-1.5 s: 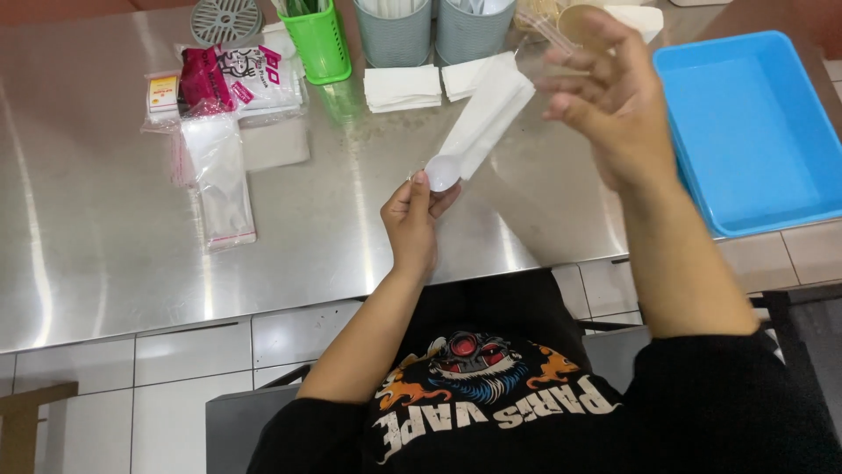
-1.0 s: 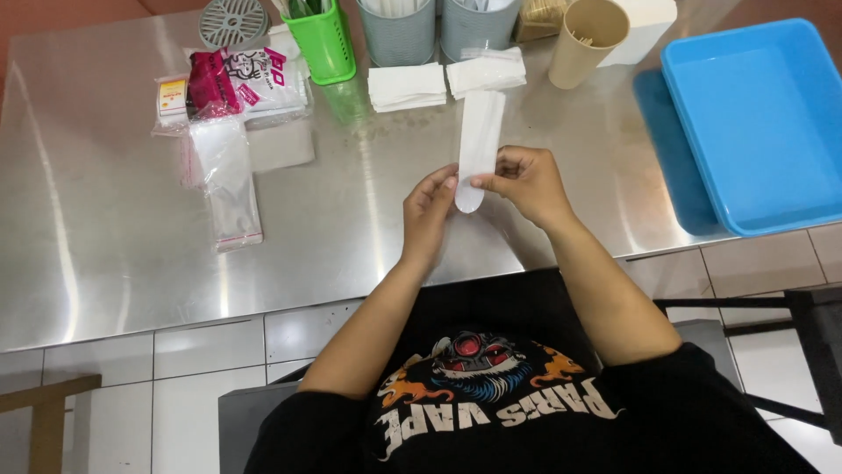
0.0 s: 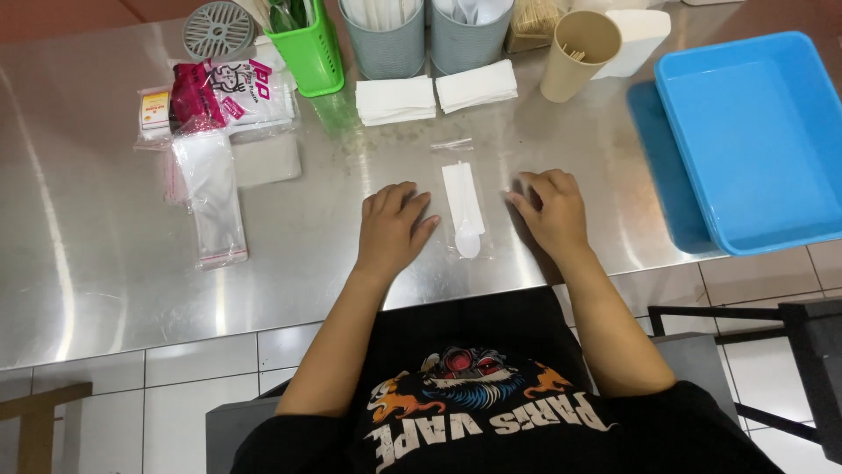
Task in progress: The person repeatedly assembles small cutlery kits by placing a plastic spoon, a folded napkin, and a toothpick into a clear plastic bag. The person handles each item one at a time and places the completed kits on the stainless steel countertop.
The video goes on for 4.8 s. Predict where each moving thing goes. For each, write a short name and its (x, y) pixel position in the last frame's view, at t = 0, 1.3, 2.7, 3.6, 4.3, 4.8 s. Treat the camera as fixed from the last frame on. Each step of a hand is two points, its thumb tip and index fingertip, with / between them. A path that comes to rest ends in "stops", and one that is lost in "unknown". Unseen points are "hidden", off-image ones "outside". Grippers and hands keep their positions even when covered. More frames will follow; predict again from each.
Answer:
brown paper cup of toothpicks: (578, 55) (574, 62) (563, 73) (582, 51) (573, 65) (573, 65)
wooden toothpick: hidden hidden hidden (503, 87) (453, 142) (511, 162)
left hand: (435, 219)/(426, 196) (479, 193)/(473, 170) (514, 106)/(524, 98) (481, 108)/(485, 125) (432, 152)/(438, 168) (463, 215)/(437, 186)
right hand: (510, 200)/(519, 175) (535, 81)/(584, 46) (536, 94)/(568, 58) (547, 85)/(595, 62) (466, 138)/(467, 122) (510, 164)/(506, 155)

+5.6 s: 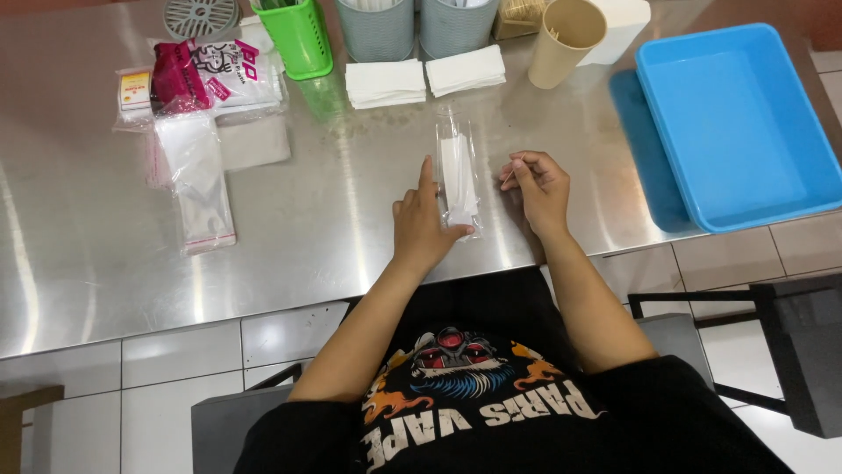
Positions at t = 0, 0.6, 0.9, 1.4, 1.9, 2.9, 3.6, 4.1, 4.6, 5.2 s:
clear bag with spoon and napkin: (457, 174) (461, 173) (461, 173) (465, 170) (470, 169) (468, 166) (470, 130) (464, 123) (431, 115) (451, 120)
wooden toothpick: (508, 175) (481, 131) (479, 152) (480, 150) (476, 155) (485, 147) hidden hidden hidden hidden
left hand: (470, 233)/(425, 161) (464, 221)/(428, 157) (465, 217)/(425, 158) (472, 215)/(452, 171) (478, 214)/(471, 187) (474, 197)/(479, 181) (474, 165)/(475, 148) (468, 160)/(469, 147) (443, 144)/(441, 137) (459, 159)/(455, 141)
right hand: (518, 160)/(512, 157) (481, 124)/(483, 125) (478, 146)/(477, 141) (474, 137)/(480, 132) (474, 132)/(474, 133) (475, 128)/(483, 136) (488, 97)/(500, 103) (485, 93)/(482, 63) (467, 185)/(467, 176) (461, 162)/(465, 131)

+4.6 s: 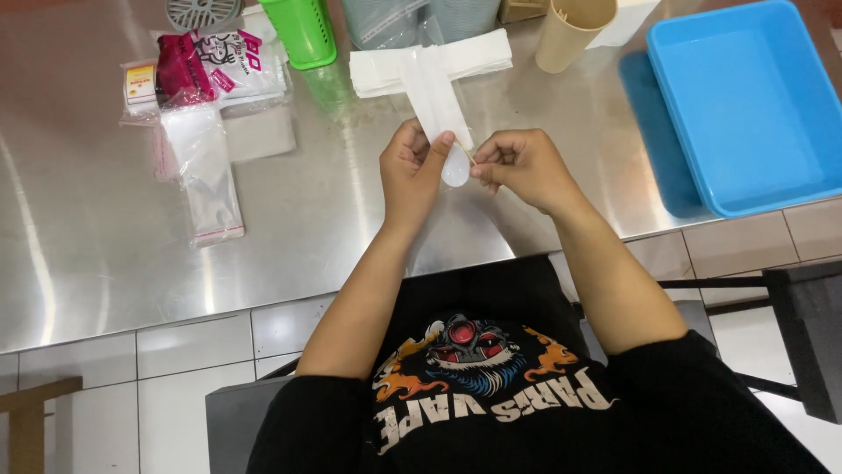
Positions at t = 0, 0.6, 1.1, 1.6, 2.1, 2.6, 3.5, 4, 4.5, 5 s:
clear bag with spoon and napkin: (435, 103) (456, 106) (446, 39) outside outside outside hidden hidden hidden hidden
left hand: (449, 132)/(446, 124) (465, 147)/(460, 128) (427, 68)/(419, 53) (372, 12)/outside (382, 22)/outside (388, 25)/outside (399, 76)/(383, 37) (418, 198)/(405, 179) (398, 193)/(391, 183) (197, 154)/(180, 146)
right hand: (474, 174)/(473, 164) (467, 150)/(471, 118) (440, 5)/outside outside outside outside (483, 23)/(483, 22) (498, 166)/(502, 156) stops

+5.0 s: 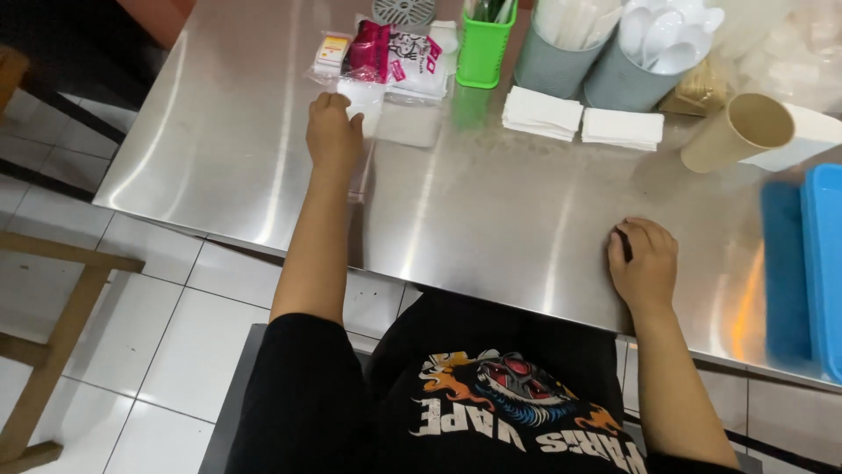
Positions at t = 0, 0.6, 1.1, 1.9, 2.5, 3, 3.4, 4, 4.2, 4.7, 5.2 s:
stack of clear plastic bags: (359, 138) (359, 146) (328, 201) (330, 155) (362, 141) stops
clear plastic bag: hidden hidden (370, 114) (447, 116) (535, 200) (552, 231) (562, 229) (571, 234) (576, 223) stops
left hand: (355, 119)/(347, 107) (337, 91)/(349, 83) (305, 156)/(304, 154) (292, 122)/(304, 112) (482, 174)/(486, 158) (533, 243)/(538, 235) (547, 247)/(556, 221) (557, 269)/(569, 229) (557, 269)/(569, 227) (559, 262)/(571, 219) (559, 260)/(571, 221)
right hand: (616, 234)/(618, 229) (589, 209)/(590, 202) (430, 136)/(418, 130) (469, 112)/(474, 118) (589, 224)/(588, 228) (574, 240)/(577, 217) (571, 253)/(581, 226) (576, 276)/(583, 232) (589, 251)/(601, 214) (681, 77)/(702, 67) (699, 54)/(695, 75)

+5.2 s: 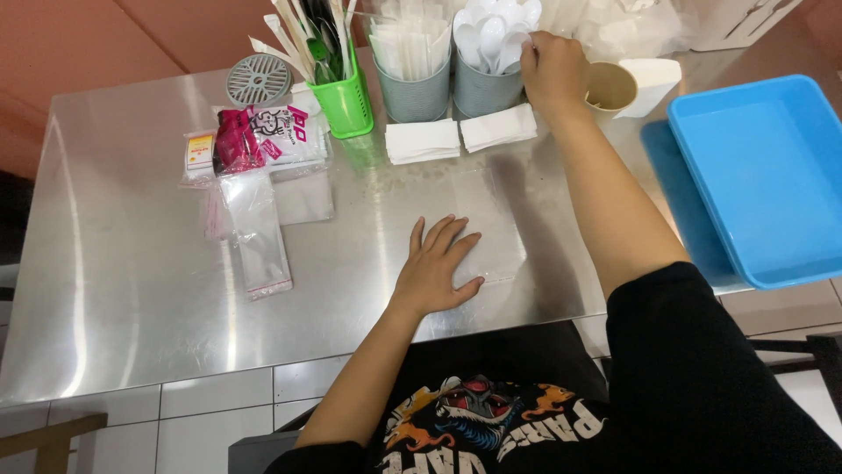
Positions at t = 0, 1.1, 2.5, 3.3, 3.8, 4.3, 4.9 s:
clear plastic bag: (482, 234) hidden (482, 251) (484, 250) (528, 216) (521, 202) (516, 203)
white plastic spoon: (513, 50) (494, 211) (508, 301) (515, 265) (541, 201) (525, 199) (518, 199)
left hand: (481, 280)/(478, 238) (506, 227)/(506, 223) (482, 288)/(476, 230) (486, 259)/(504, 221) (521, 241)/(515, 232) (494, 208)/(516, 204) (497, 249)/(510, 226)
right hand: (530, 44)/(535, 63) (507, 233)/(502, 243) (513, 315)/(518, 339) (545, 279)/(540, 288) (574, 175)/(580, 168) (541, 157)/(557, 138) (530, 157)/(563, 131)

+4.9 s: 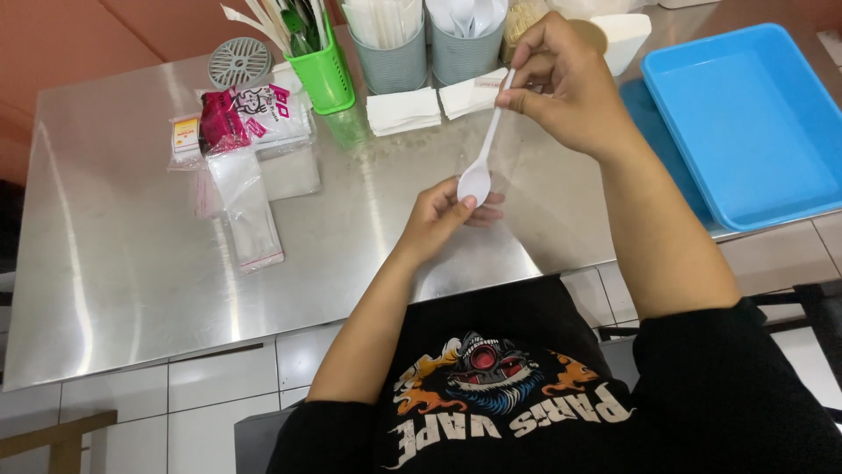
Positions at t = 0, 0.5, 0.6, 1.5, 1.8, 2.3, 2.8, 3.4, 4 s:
clear plastic bag: (487, 147) (478, 146) (478, 147) (480, 168) (461, 188) (461, 193) (460, 209) (459, 217) (459, 217)
white plastic spoon: (488, 142) (480, 150) (479, 151) (476, 194) (463, 199) (461, 199) (460, 217) stops
left hand: (472, 195)/(486, 175) (474, 192)/(492, 171) (474, 193)/(493, 171) (473, 190)/(488, 172) (461, 183)/(469, 177) (452, 188)/(448, 175) (448, 202)/(446, 196) (399, 124)/(395, 110) (381, 102)/(377, 90)
right hand: (494, 98)/(522, 66) (467, 128)/(499, 74) (467, 129)/(497, 77) (469, 142)/(479, 132) (466, 147)/(469, 126) (473, 176)/(487, 131) (470, 188)/(467, 170) (491, 168)/(492, 163) (492, 168)/(492, 163)

